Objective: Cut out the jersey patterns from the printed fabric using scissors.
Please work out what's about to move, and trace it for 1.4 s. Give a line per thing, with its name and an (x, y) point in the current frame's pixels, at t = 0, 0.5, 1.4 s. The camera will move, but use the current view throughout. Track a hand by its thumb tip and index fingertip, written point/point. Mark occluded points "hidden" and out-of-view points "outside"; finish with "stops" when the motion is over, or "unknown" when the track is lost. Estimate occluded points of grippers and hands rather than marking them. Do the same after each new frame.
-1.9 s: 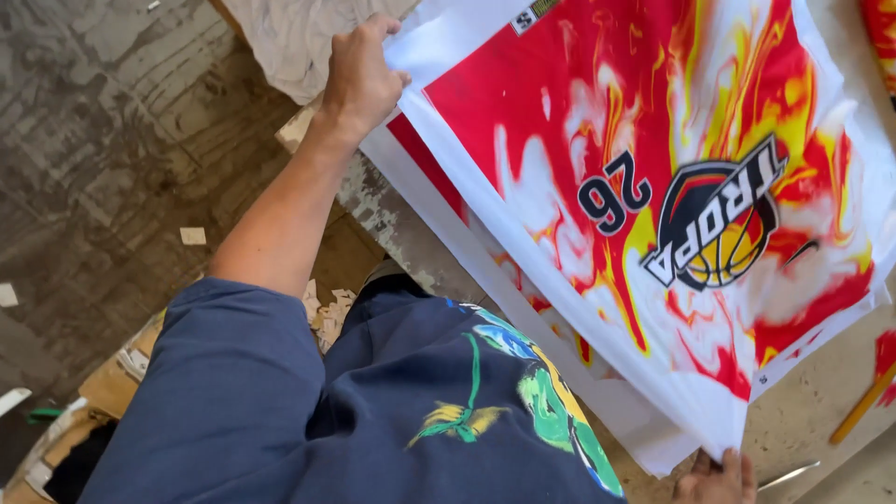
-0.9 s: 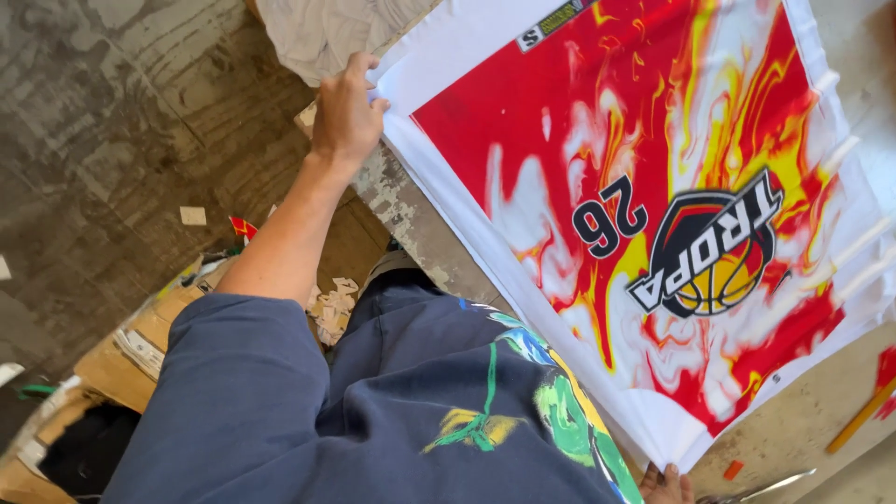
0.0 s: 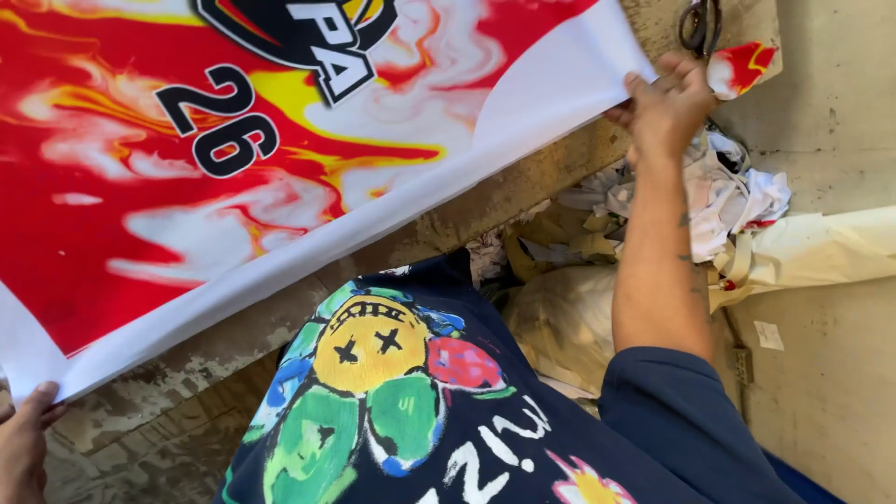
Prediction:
printed fabric sheet with number 26 jersey pattern: (238, 77) (206, 7) outside
left hand: (49, 373)/(20, 369) (51, 363)/(1, 369) outside
right hand: (633, 71)/(659, 59) (591, 93)/(613, 85) (577, 105)/(577, 118)

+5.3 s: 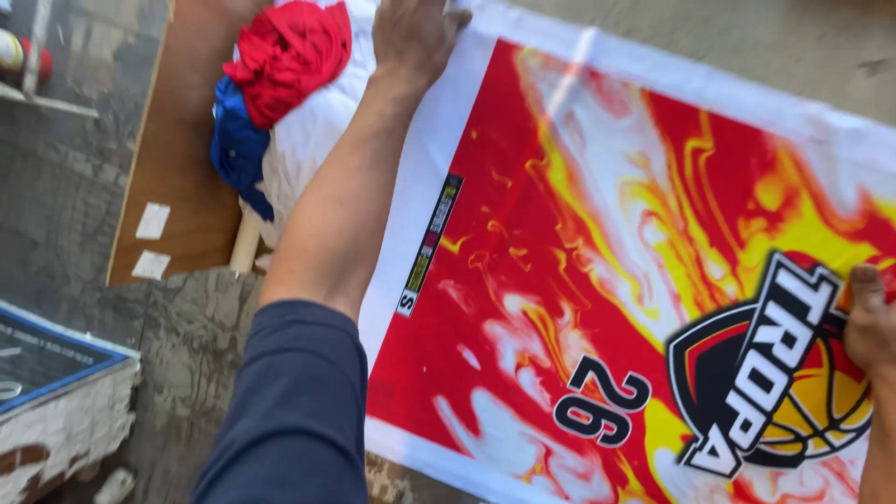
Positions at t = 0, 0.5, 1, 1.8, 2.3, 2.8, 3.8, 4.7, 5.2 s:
printed fabric sheet with number 26 jersey pattern: (672, 294) (610, 222) (665, 288) (670, 312) (727, 328) (741, 313) (503, 461) outside (493, 497)
left hand: outside (464, 80)/(473, 63) (447, 14)/(424, 15) (431, 108)/(451, 75) (585, 59)/(586, 48) (591, 47)/(602, 26) (322, 410)/(314, 420) (313, 396)/(328, 403) (318, 400)/(327, 396)

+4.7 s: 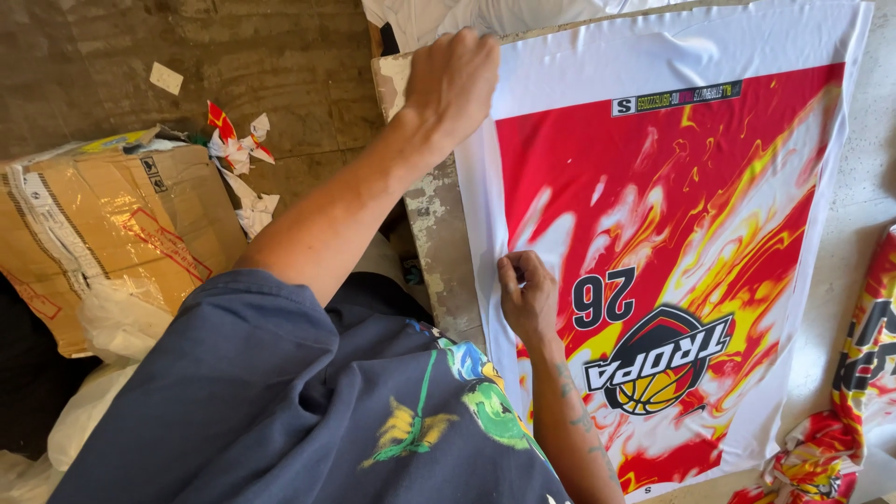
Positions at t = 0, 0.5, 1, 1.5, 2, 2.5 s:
printed fabric sheet with number 26 jersey pattern: (665, 259) (662, 270) (659, 296) (675, 323) (661, 309) (661, 309)
left hand: (468, 61)/(474, 83) (451, 69)/(449, 76) (500, 84)/(484, 55) (835, 46)/(847, 54) (826, 124)/(873, 100) (809, 225)/(861, 189)
right hand: (504, 260)/(505, 266) (492, 271)/(496, 270) (629, 396)/(651, 411) (625, 396)/(648, 416) (616, 392)/(649, 414) (620, 397)/(650, 425)

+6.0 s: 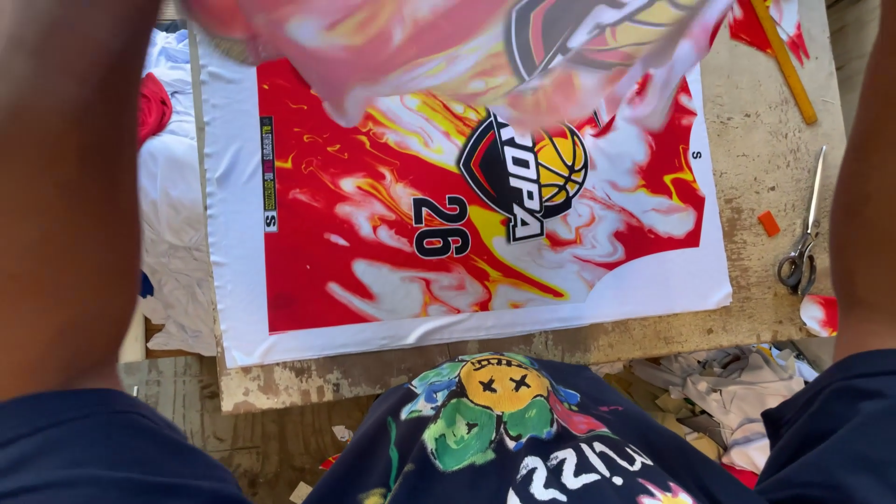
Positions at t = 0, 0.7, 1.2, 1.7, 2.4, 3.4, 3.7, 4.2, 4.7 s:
cut jersey front panel with number 25: hidden hidden (474, 96) (469, 139) (466, 171) (467, 199) (466, 193) (474, 181) (492, 163)

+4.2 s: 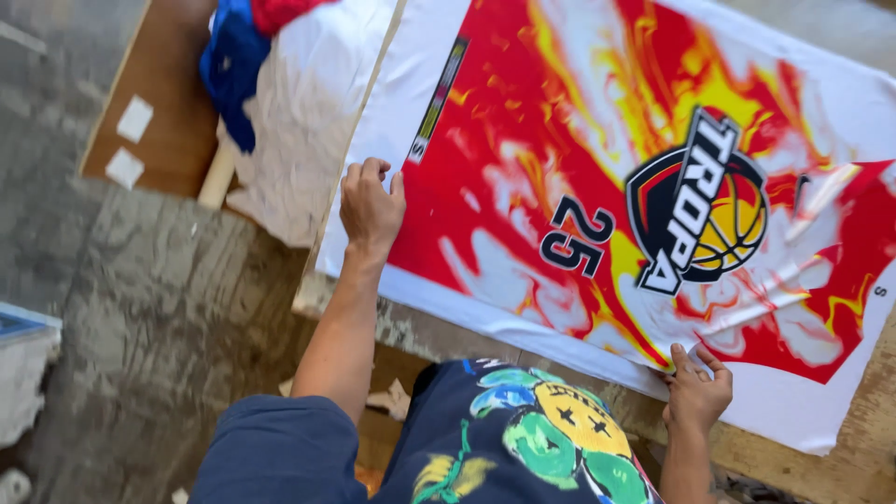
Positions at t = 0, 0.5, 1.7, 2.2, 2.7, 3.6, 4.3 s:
cut jersey front panel with number 25: (623, 182) (645, 175) (610, 170) (543, 182) (610, 201) (651, 167) (646, 175)
left hand: (398, 172)/(389, 166) (442, 108)/(430, 103) (449, 132)/(436, 113) (592, 322)/(602, 314) (659, 357)/(658, 354) (669, 365)/(670, 351) (667, 370)/(668, 354)
right hand: (677, 342)/(698, 349) (672, 344)/(697, 358) (711, 339)/(721, 351) (779, 281)/(783, 286) (871, 313)/(865, 319) (833, 327)/(845, 341) (857, 356)/(866, 359)

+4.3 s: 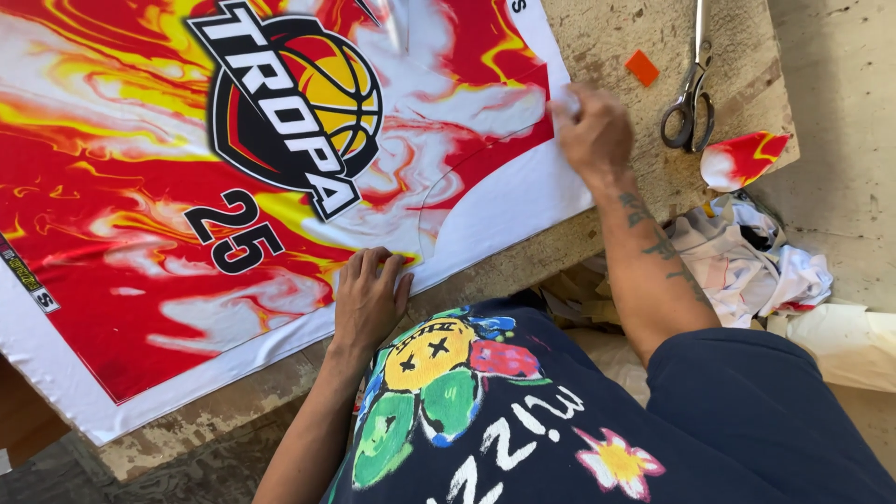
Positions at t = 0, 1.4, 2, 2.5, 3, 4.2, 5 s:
cut jersey front panel with number 25: (217, 147) (245, 164) (258, 151) (251, 151) (249, 135) (282, 127) (282, 127)
large metal scissors: (693, 81) (693, 81) (693, 81) (693, 81) (693, 81) (693, 81) (733, 83)
left hand: (410, 273)/(400, 259) (134, 391)/(136, 398) (163, 297)/(83, 302) (414, 199)/(381, 170) (442, 195)/(422, 167) (557, 168)/(537, 115) (528, 259)/(511, 225)
right hand: (552, 101)/(567, 93) (385, 245)/(379, 192) (436, 189)/(452, 141) outside outside (613, 57)/(611, 32) (723, 113)/(749, 81)

